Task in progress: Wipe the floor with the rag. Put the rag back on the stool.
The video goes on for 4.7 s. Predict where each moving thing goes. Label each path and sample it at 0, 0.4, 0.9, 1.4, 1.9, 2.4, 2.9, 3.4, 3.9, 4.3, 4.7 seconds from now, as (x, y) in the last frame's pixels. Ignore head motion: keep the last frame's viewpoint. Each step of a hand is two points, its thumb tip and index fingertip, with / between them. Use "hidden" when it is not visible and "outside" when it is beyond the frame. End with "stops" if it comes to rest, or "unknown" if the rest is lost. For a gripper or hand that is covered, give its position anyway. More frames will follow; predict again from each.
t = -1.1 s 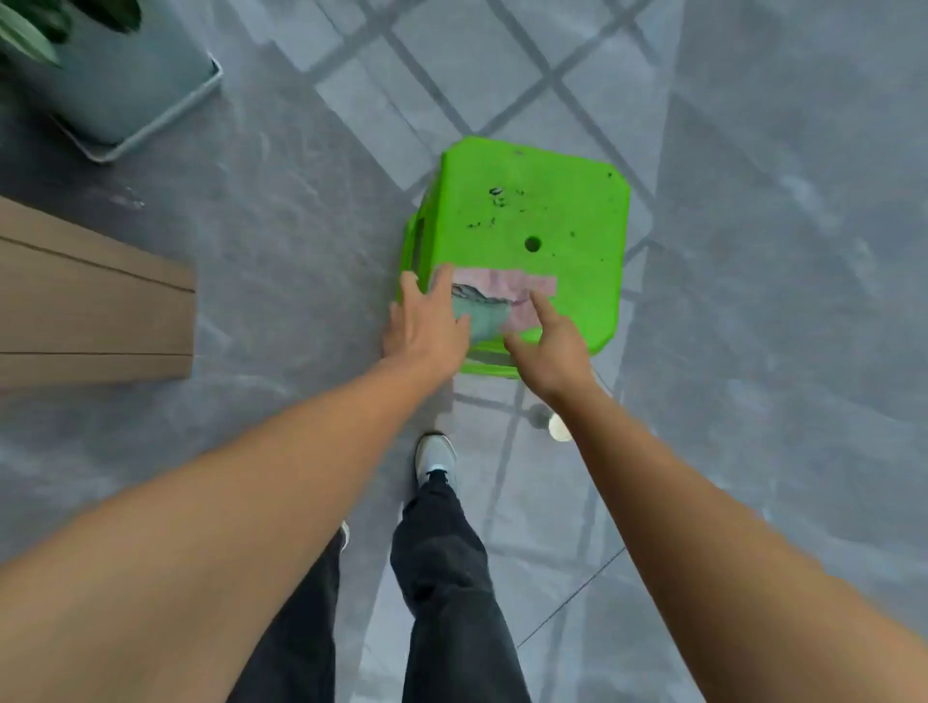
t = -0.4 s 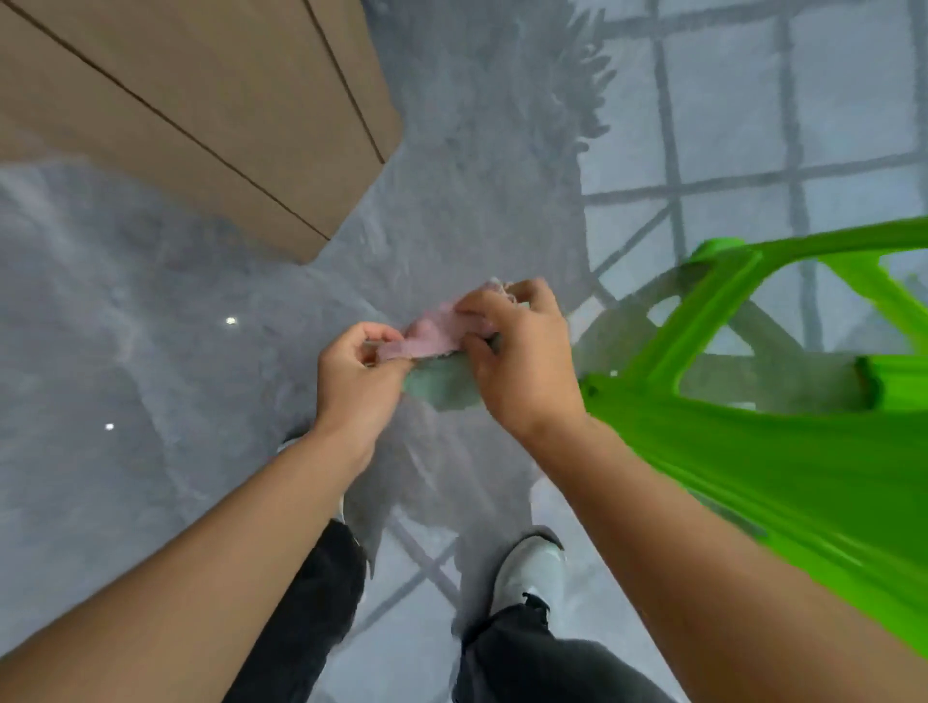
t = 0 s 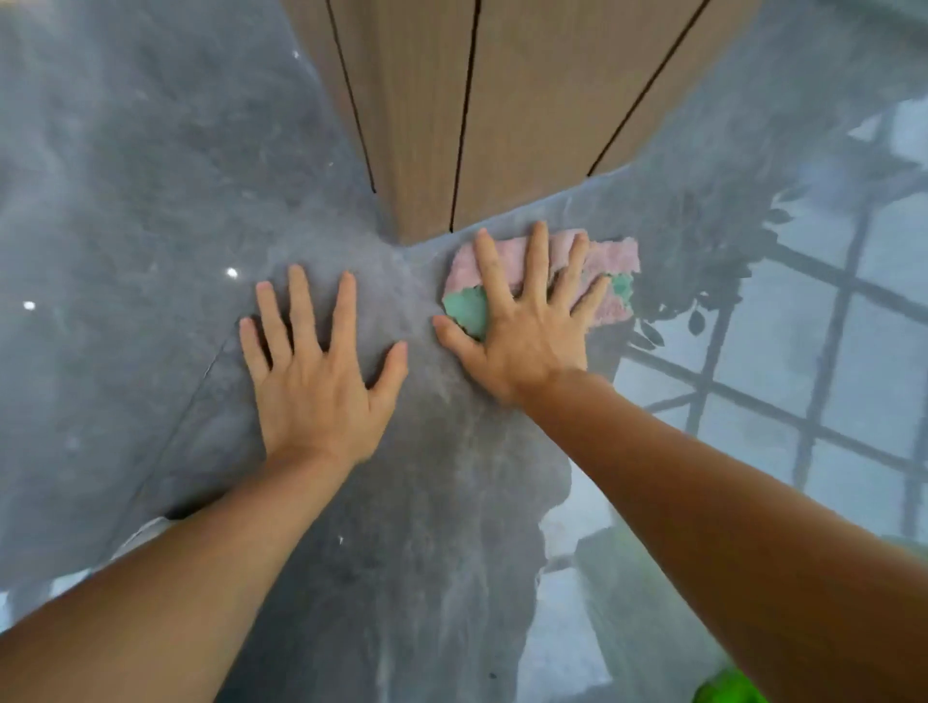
pink and green rag: (539, 281) (664, 228) (407, 327) (282, 206) (234, 127) (188, 37) (713, 183) (307, 382) (904, 462) hidden hidden
left hand: (396, 350)/(340, 287) (395, 345)/(342, 284) (197, 363)/(108, 318) (187, 362)/(108, 319) (189, 360)/(109, 315) (194, 364)/(108, 318) (191, 361)/(104, 315) (256, 339)/(227, 348) outside/(848, 375) unknown
right hand: (441, 314)/(480, 237) (594, 213)/(655, 184) (435, 370)/(421, 304) (181, 229)/(304, 189) (160, 180)/(254, 133) (176, 118)/(220, 41) (654, 229)/(712, 188) (304, 461)/(302, 375) outside unknown

